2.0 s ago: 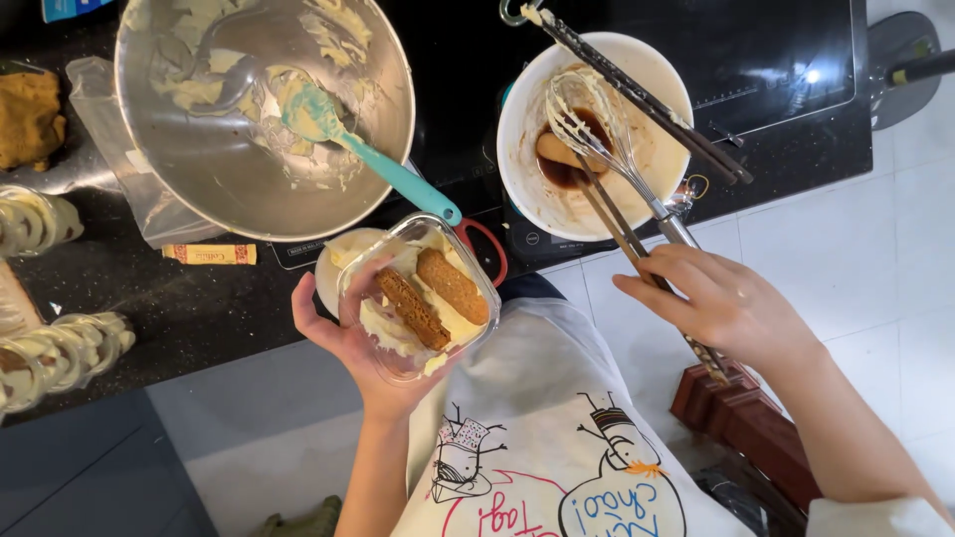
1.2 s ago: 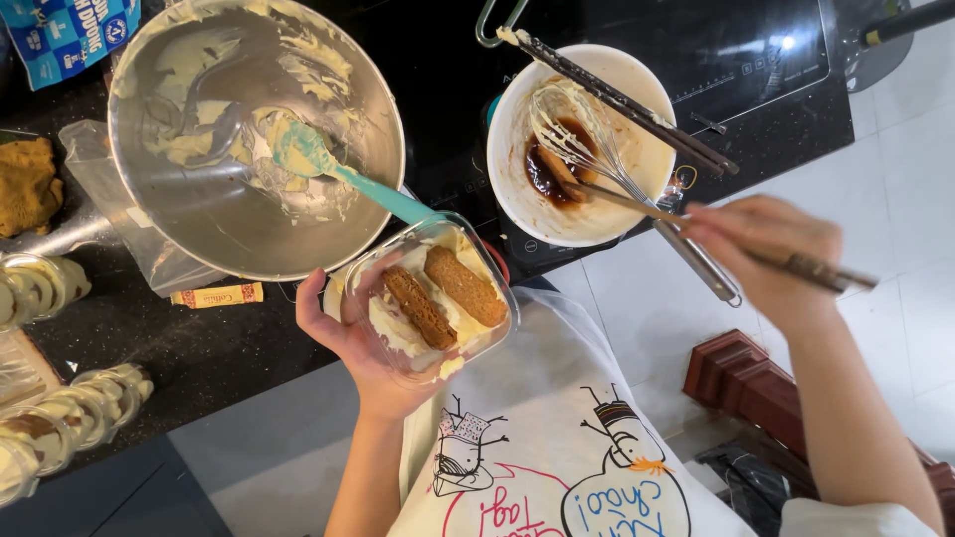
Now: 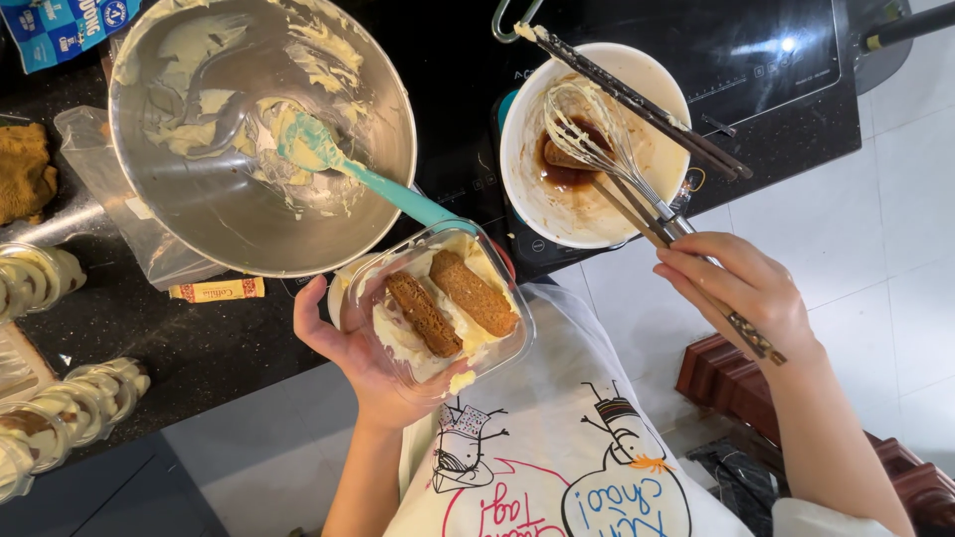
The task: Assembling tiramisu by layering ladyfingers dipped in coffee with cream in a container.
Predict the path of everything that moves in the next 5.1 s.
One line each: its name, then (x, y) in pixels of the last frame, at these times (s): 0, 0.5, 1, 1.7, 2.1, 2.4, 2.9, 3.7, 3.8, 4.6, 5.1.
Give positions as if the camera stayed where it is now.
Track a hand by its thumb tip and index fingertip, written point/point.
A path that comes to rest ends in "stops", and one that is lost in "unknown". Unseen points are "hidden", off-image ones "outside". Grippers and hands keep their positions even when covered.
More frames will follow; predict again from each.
clear square tiramisu container: (439, 309) (443, 302) (446, 304) (444, 305) (444, 303) (443, 304) (440, 303) (443, 295) (452, 275) (456, 291) (427, 298)
brown wooden chopsticks: (686, 268) (682, 274) (685, 267) (727, 244) (734, 258) (687, 266) (683, 269) (666, 299) (668, 300) (706, 299) (741, 271)
ladyfinger biscuit: (569, 155) (568, 169) (568, 156) (568, 182) (578, 173) (570, 176) (573, 163) (572, 187) (581, 187) (596, 204) (587, 210)
left hand: (469, 356)/(326, 290) (472, 350)/(331, 283) (474, 350)/(334, 283) (476, 354)/(334, 290) (475, 354)/(334, 289) (475, 355)/(331, 290) (472, 353)/(329, 291) (471, 344)/(330, 270) (472, 338)/(334, 264) (480, 343)/(333, 282) (474, 343)/(295, 318)
right hand: (661, 272)/(666, 255) (656, 274)/(661, 261) (657, 270)/(664, 257) (706, 230)/(707, 215) (697, 251)/(705, 237) (659, 271)/(664, 256) (655, 276)/(661, 257) (640, 300)/(649, 286) (642, 307)/(651, 292) (680, 293)/(688, 280) (708, 253)/(714, 242)

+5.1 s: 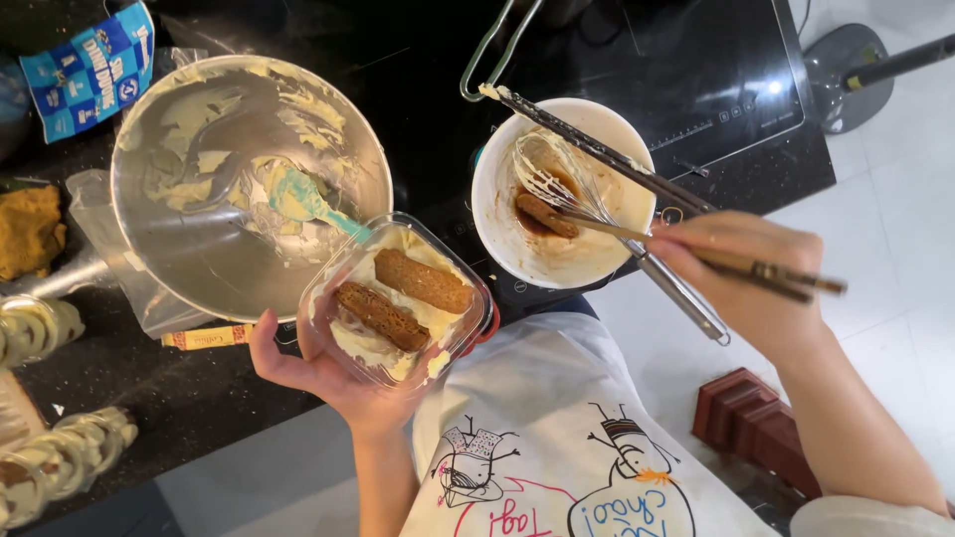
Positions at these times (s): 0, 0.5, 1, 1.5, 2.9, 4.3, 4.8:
clear square tiramisu container: (397, 301) (401, 294) (412, 292) (417, 297) (503, 353) (349, 363) (252, 335)
brown wooden chopsticks: (694, 254) (660, 300) (712, 260) (692, 276) (706, 325) hidden (730, 234)
ladyfinger biscuit: (546, 213) (555, 204) (574, 194) (574, 195) (546, 350) (356, 361) (260, 334)
left hand: (445, 340)/(278, 325) (451, 334)/(285, 325) (455, 336)/(290, 315) (456, 340)/(301, 314) (521, 387)/(413, 310) (446, 360)/(318, 396) (326, 332)/(224, 364)
right hand: (661, 241)/(666, 230) (633, 319)/(641, 290) (694, 253)/(697, 244) (680, 284)/(661, 269) (846, 293)/(836, 285) unknown

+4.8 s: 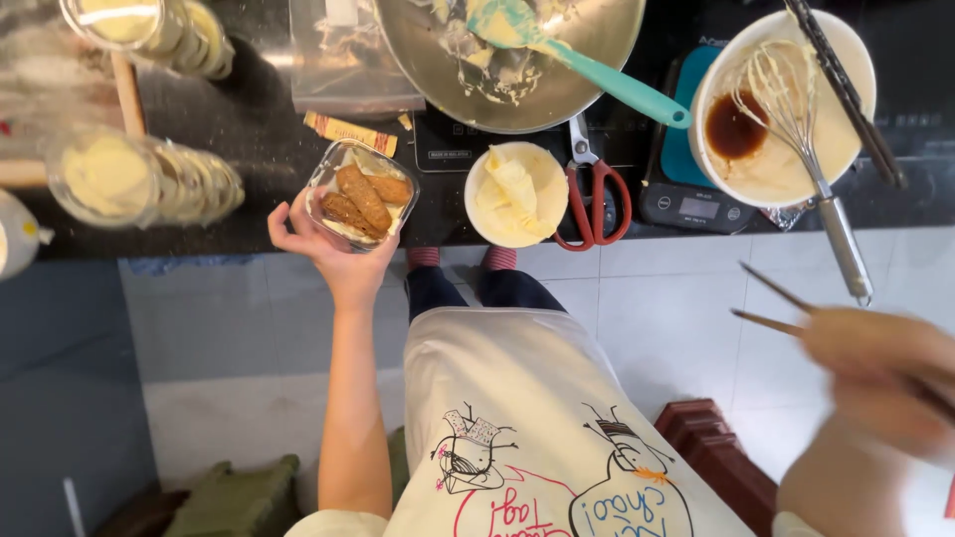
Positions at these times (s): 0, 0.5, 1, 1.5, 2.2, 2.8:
clear square tiramisu container: (361, 195) (345, 158) stops
brown wooden chopsticks: (836, 336) (781, 210) (735, 148) (763, 169) stops
ladyfinger biscuit: (363, 197) (353, 157) stops
teal silicone spatula: (576, 61) (576, 61) (576, 61) (576, 61) (557, 55) (561, 32)
large steel mixing bowl: (510, 39) (510, 39) (510, 39) (510, 39) outside outside
left hand: (396, 222)/(293, 203) (387, 254)/(256, 224) (352, 201)/(280, 194) (427, 211)/(423, 186) (536, 139)/(551, 155) (424, 60)/(387, 40)
right hand: (854, 356)/(808, 315) (745, 174)/(750, 131) (727, 123)/(749, 87) (626, 161)/(629, 105) (605, 136)/(622, 101) (645, 104)/(642, 60)

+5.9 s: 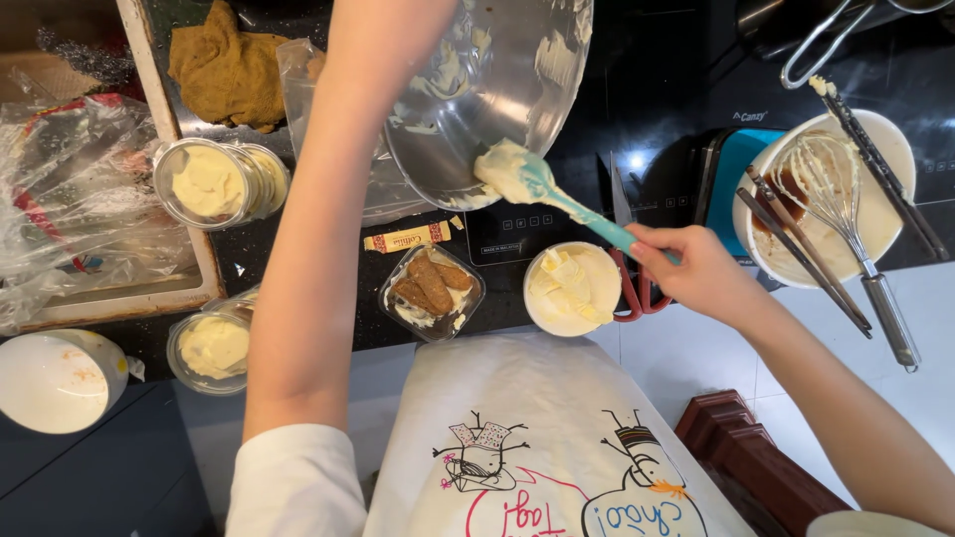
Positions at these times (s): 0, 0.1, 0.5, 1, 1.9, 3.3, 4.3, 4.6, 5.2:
teal silicone spatula: (564, 201) (552, 210) (554, 236) (570, 264) (476, 263) (687, 166) (667, 115) (678, 135) (597, 190)
large steel mixing bowl: hidden hidden (516, 105) (553, 99) (563, 89) (563, 89) (566, 132) (561, 128) (547, 126)
right hand: (633, 250)/(618, 235) (622, 255)/(605, 243) (640, 280)/(611, 265) (673, 335)/(652, 310) (569, 298)/(551, 284) (761, 234)/(758, 202) (776, 169)/(726, 130) (771, 195)/(742, 159) (664, 269)/(643, 247)

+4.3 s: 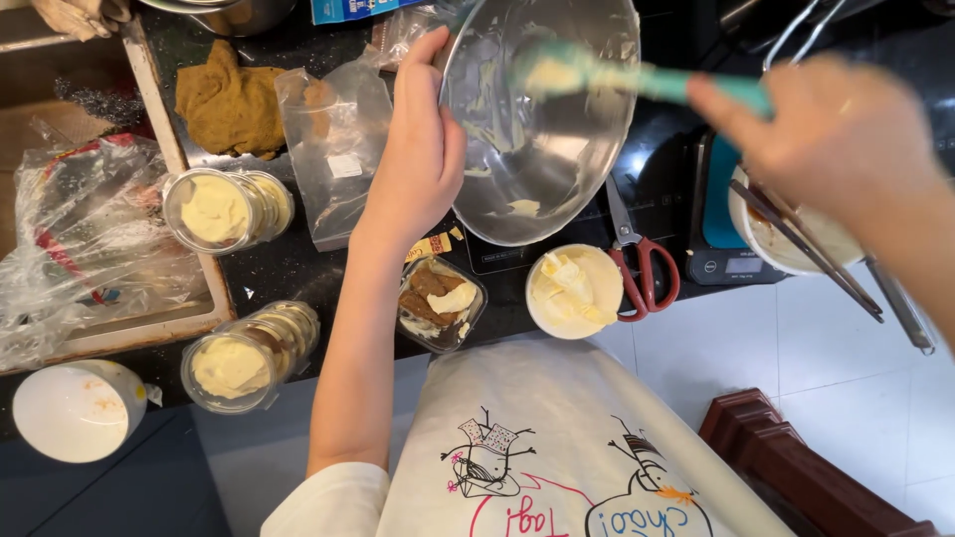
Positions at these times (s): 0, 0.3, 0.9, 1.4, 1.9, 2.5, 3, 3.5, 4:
teal silicone spatula: (642, 81) (661, 102) (582, 168) (535, 229) (566, 134) (545, 116) (581, 148) (616, 113) (608, 157)
large steel mixing bowl: (537, 112) (532, 107) (518, 108) (510, 103) (522, 114) (554, 127) stops
left hand: (445, 111)/(449, 69) (444, 109)/(444, 43) (418, 122)/(416, 96) (422, 133)/(421, 115) (427, 137)/(423, 104) (459, 114)/(463, 94) (475, 113)/(490, 64) (467, 113)/(471, 89) (473, 116)/(477, 92)
right hand: (762, 124)/(704, 88) (765, 152)/(731, 118) (659, 242)/(636, 222) (612, 276)/(595, 258) (619, 191)/(608, 179) (623, 150)/(596, 116) (706, 173)/(659, 143) (695, 175)/(690, 158) (677, 221)/(650, 189)

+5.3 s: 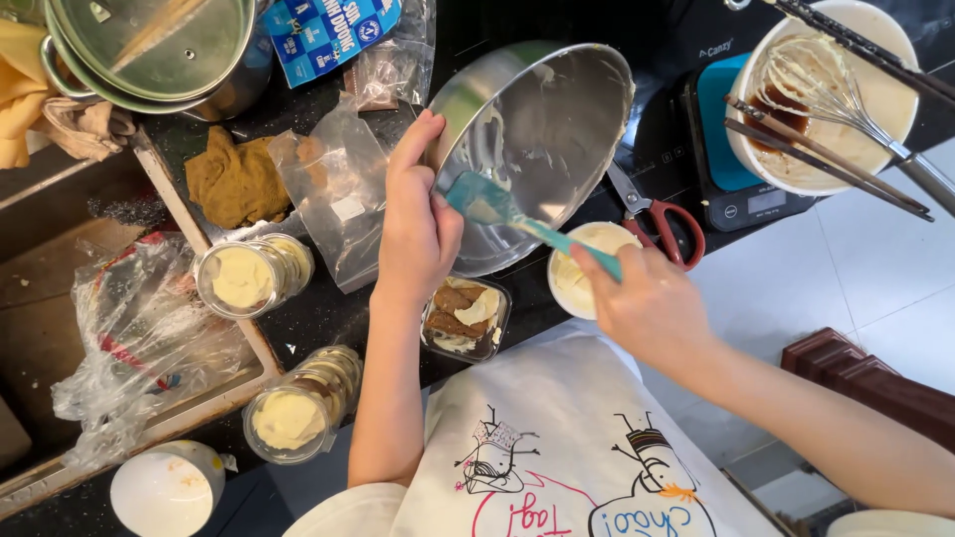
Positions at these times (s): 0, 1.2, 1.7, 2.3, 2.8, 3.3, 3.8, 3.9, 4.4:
teal silicone spatula: (530, 225) (557, 186) (552, 191) (562, 161) (604, 130) (598, 149) (563, 173) (552, 183) (505, 208)
large steel mixing bowl: (527, 155) (523, 159) (520, 160) (521, 158) (526, 158) (524, 155) (508, 145) (500, 141) (479, 131)
left hand: (436, 193)/(434, 184) (426, 194)/(428, 175) (435, 190)/(431, 180) (440, 186)/(433, 174) (436, 185)/(430, 173) (433, 181)/(427, 166) (417, 162)/(412, 156) (411, 160)/(407, 152) (408, 177)/(402, 168)
right hand: (601, 274)/(579, 244) (622, 245)/(605, 219) (608, 254)/(600, 226) (609, 239)/(607, 208) (672, 191)/(662, 162) (682, 196)/(672, 176) (648, 205)/(637, 191) (641, 209)/(632, 195) (571, 254)/(569, 241)

